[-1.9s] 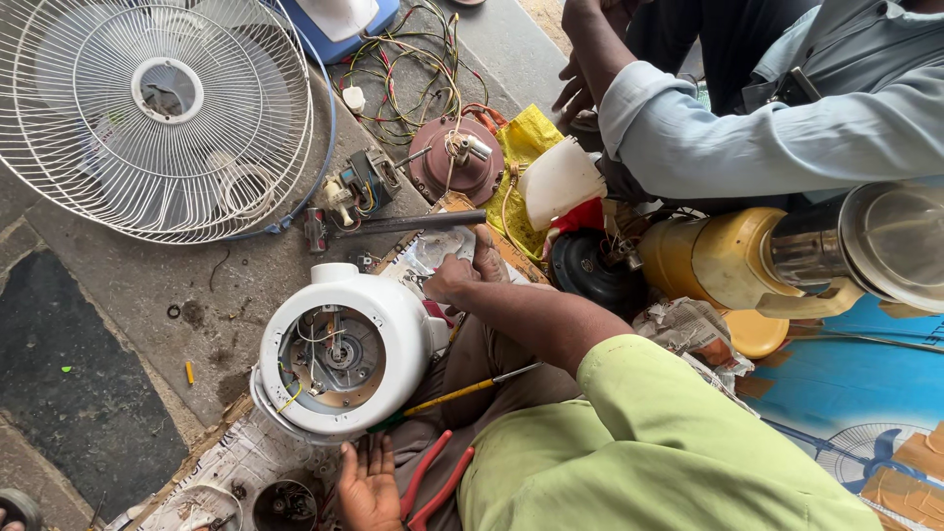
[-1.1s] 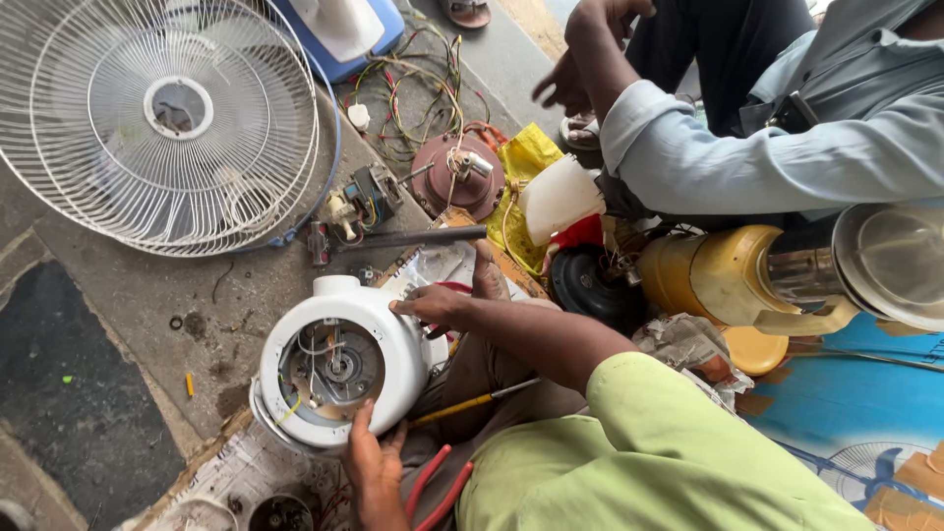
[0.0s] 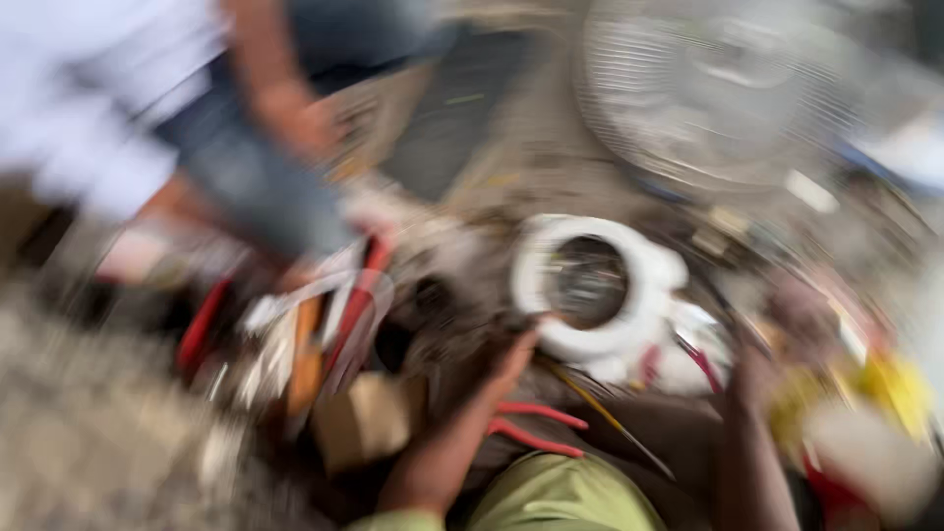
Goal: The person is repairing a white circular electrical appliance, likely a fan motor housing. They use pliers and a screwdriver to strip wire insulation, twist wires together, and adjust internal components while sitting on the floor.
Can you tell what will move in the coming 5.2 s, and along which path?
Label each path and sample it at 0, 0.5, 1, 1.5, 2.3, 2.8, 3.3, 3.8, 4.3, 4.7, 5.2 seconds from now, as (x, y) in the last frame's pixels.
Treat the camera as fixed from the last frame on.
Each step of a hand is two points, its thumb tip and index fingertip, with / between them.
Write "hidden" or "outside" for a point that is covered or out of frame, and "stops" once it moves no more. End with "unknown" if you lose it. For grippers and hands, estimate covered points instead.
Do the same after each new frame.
small red-handled wire stripper: (680, 348) (680, 348) (680, 348) (680, 348) (680, 348) (680, 348) (680, 348) (680, 348) (680, 348) (661, 365) (773, 390)
thin white appliance lead wire: (855, 317) (855, 317) (855, 317) (855, 317) (855, 317) (572, 258) (569, 259) (593, 257) (716, 295) (837, 332) (839, 319)
left hand: (541, 320)/(537, 306) (552, 328)/(541, 326) (482, 357)/(479, 355) (478, 363)/(471, 352) (532, 288)/(522, 274) (537, 268)/(530, 265) (530, 267)/(525, 266) (528, 276)/(516, 263) (623, 271)/(628, 256) (632, 268)/(632, 262) (637, 269)/(639, 267)
right hand: (743, 327)/(757, 323) (760, 326)/(799, 319) (708, 304)/(773, 308) (746, 320)/(802, 323) (712, 332)/(721, 322) (692, 326)/(696, 319) (687, 324)/(690, 318) (588, 301)/(598, 287) (623, 292)/(629, 274) (675, 382)/(687, 370) (774, 417)/(766, 399)

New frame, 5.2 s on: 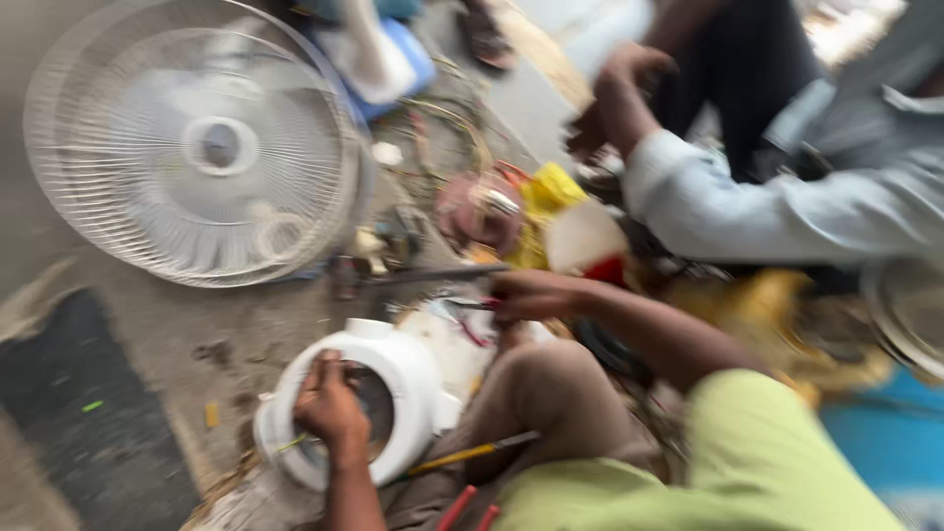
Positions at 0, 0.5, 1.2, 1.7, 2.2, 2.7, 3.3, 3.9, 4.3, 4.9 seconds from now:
small red-handled wire stripper: (475, 307) (557, 365) (542, 379) (405, 323) (377, 333) (381, 330) (388, 326) (379, 335) (380, 332) (377, 342)
thin white appliance lead wire: (332, 351) (326, 334) (333, 330) (337, 328) (350, 331) stops
left hand: (332, 353)/(334, 347) (333, 348)/(332, 341) (339, 348)/(337, 336) (340, 332)/(344, 325) (355, 334)/(354, 327) (356, 336)/(355, 328) (371, 337)/(360, 331) (352, 338)/(351, 328) stops
right hand: (496, 317)/(485, 309) (587, 361)/(580, 354) (556, 400)/(517, 368) (410, 351)/(399, 308) (398, 361)/(379, 314) (410, 342)/(389, 315) (417, 341)/(390, 317) (410, 363)/(381, 338) (411, 346)/(391, 333) (409, 367)/(380, 362)

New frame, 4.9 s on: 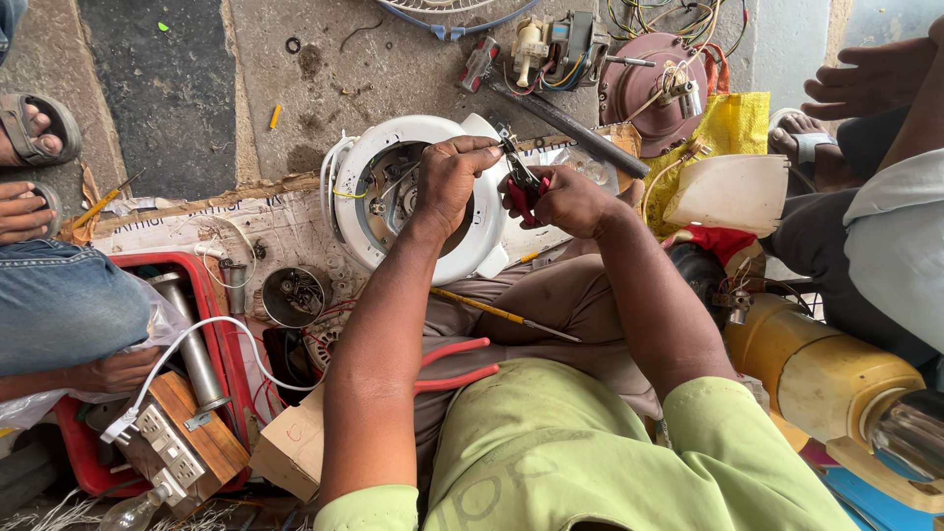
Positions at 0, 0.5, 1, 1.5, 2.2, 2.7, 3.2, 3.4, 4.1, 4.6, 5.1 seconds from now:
small red-handled wire stripper: (521, 174) (536, 156) (526, 172) (522, 169) (537, 158) (548, 165) (536, 161) (527, 166) (526, 167) (526, 176) (519, 208)
thin white appliance lead wire: (497, 146) (494, 144) (495, 143) (498, 151) (498, 154) (496, 155) (394, 178) stops
left hand: (495, 155)/(501, 146) (504, 146)/(500, 145) (503, 148)/(500, 141) (509, 160)/(504, 147) (519, 157)/(500, 155) (510, 162)/(494, 152) (536, 220)/(464, 165) (627, 353)/(610, 325) (352, 314)/(365, 323) (358, 320)/(369, 324) (219, 433)/(211, 430)
right hand: (529, 221)/(504, 194) (525, 202)/(518, 160) (528, 213)/(521, 157) (531, 209)/(518, 162) (528, 202)/(524, 167) (522, 190)/(529, 178) (513, 187)/(536, 169) (512, 195)/(518, 185) (512, 196)/(523, 195) (523, 202)/(531, 186) (502, 220)/(504, 209)

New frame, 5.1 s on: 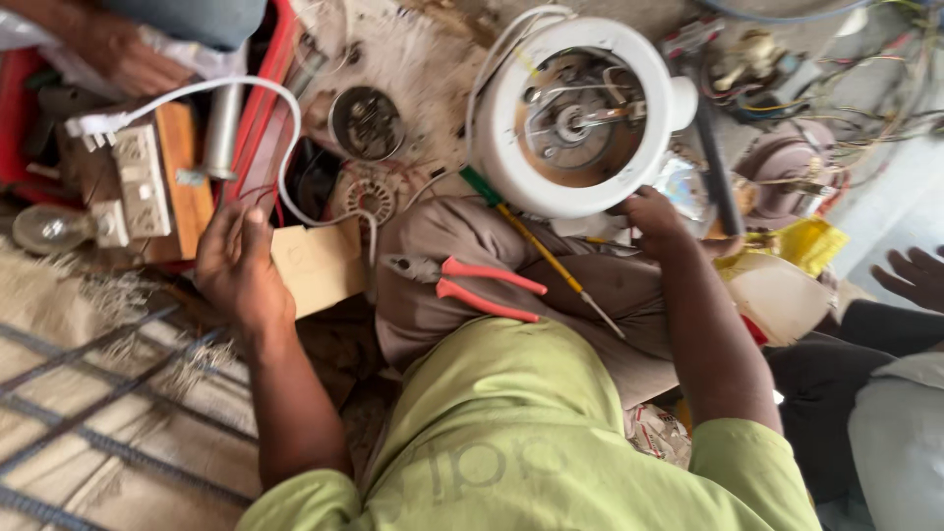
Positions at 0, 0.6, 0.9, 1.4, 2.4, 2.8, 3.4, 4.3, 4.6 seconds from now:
small red-handled wire stripper: (634, 204) (632, 231) (630, 239) (648, 226) (679, 204) (636, 212) (650, 206) stops
thin white appliance lead wire: (561, 93) (561, 93) (561, 93) (561, 93) (582, 93) (593, 93) (597, 77) hidden hidden
left hand: (259, 209)/(249, 200) (321, 242)/(308, 242) (337, 239)/(324, 237) outside unknown
right hand: (612, 203)/(616, 195) (607, 239)/(612, 238) (605, 243)/(613, 257) (661, 225)/(657, 221) (663, 220)/(661, 225) (653, 198)/(654, 209) (660, 186)/(661, 195) (677, 230)/(667, 237) (689, 224)/(680, 222)

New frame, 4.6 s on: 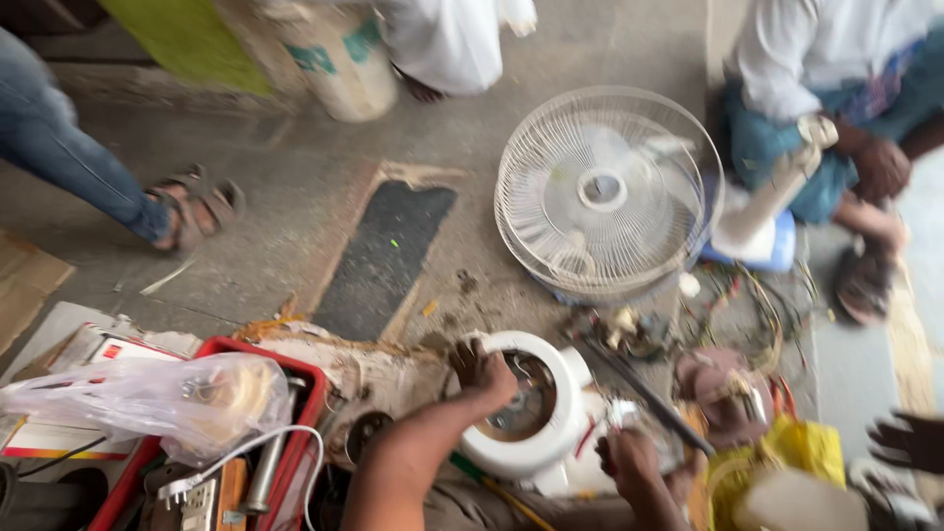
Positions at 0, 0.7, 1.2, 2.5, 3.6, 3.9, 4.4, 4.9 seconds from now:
small red-handled wire stripper: (597, 423) (574, 426) (607, 426) (621, 421) (612, 433) (596, 430) (594, 423) (598, 423)
left hand: (521, 375)/(492, 347) (498, 377)/(482, 355) (506, 369)/(498, 365) (431, 414)/(436, 421) (426, 441)/(435, 435) (420, 442)/(431, 434) stops
right hand: (608, 432)/(601, 433) (596, 428)/(591, 427) (621, 431)/(618, 428) (598, 436)/(600, 424) (583, 447)/(586, 430) (575, 452)/(573, 427) (554, 442)/(560, 426) (557, 434)/(564, 432)

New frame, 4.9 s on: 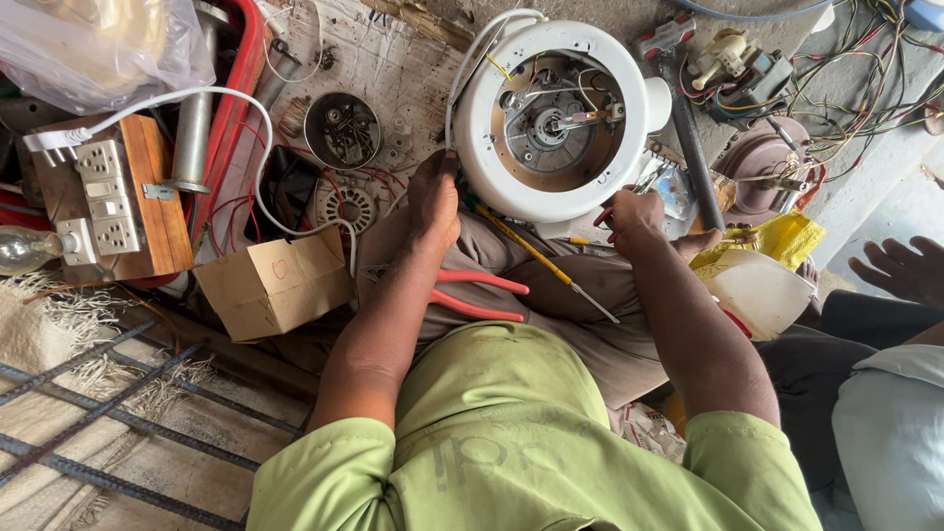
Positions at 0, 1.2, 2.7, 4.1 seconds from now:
small red-handled wire stripper: (637, 192) (614, 208) (599, 220) (591, 223)
left hand: (449, 155)/(455, 146) (447, 155)/(451, 146) (550, 453)/(519, 422) (561, 530)/(526, 466)
right hand: (608, 195)/(615, 194) (616, 187)/(608, 193) (600, 199)/(598, 196) (596, 202)/(593, 197)

